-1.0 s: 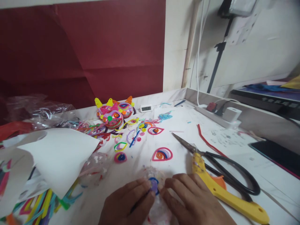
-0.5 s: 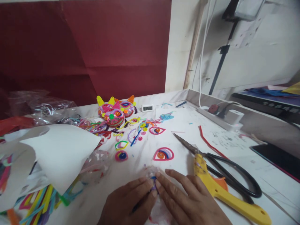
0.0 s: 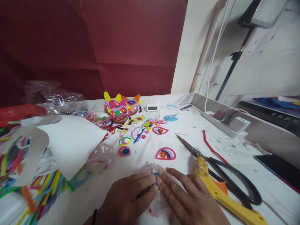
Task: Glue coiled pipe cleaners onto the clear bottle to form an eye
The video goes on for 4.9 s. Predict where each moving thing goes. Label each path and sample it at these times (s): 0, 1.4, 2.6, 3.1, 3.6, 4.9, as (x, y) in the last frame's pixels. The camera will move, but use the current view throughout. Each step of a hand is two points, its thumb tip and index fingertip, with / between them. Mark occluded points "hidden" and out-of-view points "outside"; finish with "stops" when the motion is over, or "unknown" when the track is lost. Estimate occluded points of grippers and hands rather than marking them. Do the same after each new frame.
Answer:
clear plastic bottle piece: (156, 191) (151, 200) (163, 208) (160, 198) (162, 194) (161, 202)
blue pipe cleaner: (153, 182) (151, 187) (156, 194) (153, 190) (156, 186) (157, 190)
left hand: (151, 196)/(162, 191) (145, 191)/(157, 193) (159, 195)/(157, 180) (153, 193)/(148, 180) (156, 192)/(150, 183) (159, 195)/(164, 189)
right hand: (170, 200)/(158, 182) (169, 209)/(156, 192) (177, 210)/(166, 186) (177, 205)/(159, 168) (170, 213)/(158, 171) (164, 200)/(158, 184)

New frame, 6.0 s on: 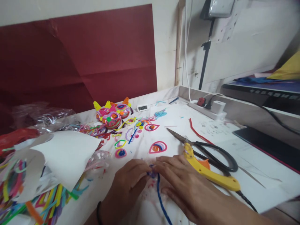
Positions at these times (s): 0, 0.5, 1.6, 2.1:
clear plastic bottle piece: (152, 186) (158, 184) (157, 181) (152, 185)
left hand: (148, 175)/(154, 173) (152, 173)/(163, 168) (146, 177)/(155, 166) (149, 175)/(155, 164)
right hand: (164, 186)/(152, 169) (214, 190)/(192, 174) (203, 191)/(187, 175) (156, 179)/(154, 168)

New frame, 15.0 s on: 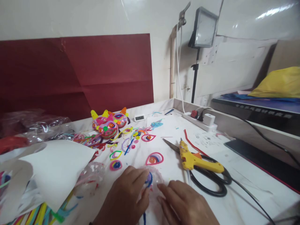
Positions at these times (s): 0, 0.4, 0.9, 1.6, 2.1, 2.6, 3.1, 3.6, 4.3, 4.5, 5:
clear plastic bottle piece: (154, 189) (151, 192) (151, 194) (150, 197) (148, 194) (150, 192) (147, 189) (148, 193) (147, 194) (147, 192) (149, 192)
blue pipe cleaner: (150, 182) (149, 182) (147, 182) (146, 182) (145, 182) (147, 180) (144, 179) (144, 187) (145, 187) (144, 185) (150, 187)
left hand: (142, 186)/(152, 175) (141, 187)/(151, 170) (139, 186)/(150, 161) (139, 182)/(147, 161) (144, 181)/(148, 162) (142, 180)/(144, 166) (143, 180)/(143, 163) (144, 188)/(143, 170) (146, 189)/(143, 170) (143, 187)/(143, 168) (139, 188)/(146, 173)
right hand: (164, 192)/(159, 192) (158, 182)/(152, 183) (152, 178)/(151, 182) (148, 179)/(149, 185) (149, 180)/(150, 187) (152, 180)/(149, 175) (149, 202)/(155, 181) (156, 192)/(152, 178) (153, 214)/(150, 180) (153, 209)/(149, 179) (156, 194)/(148, 176)

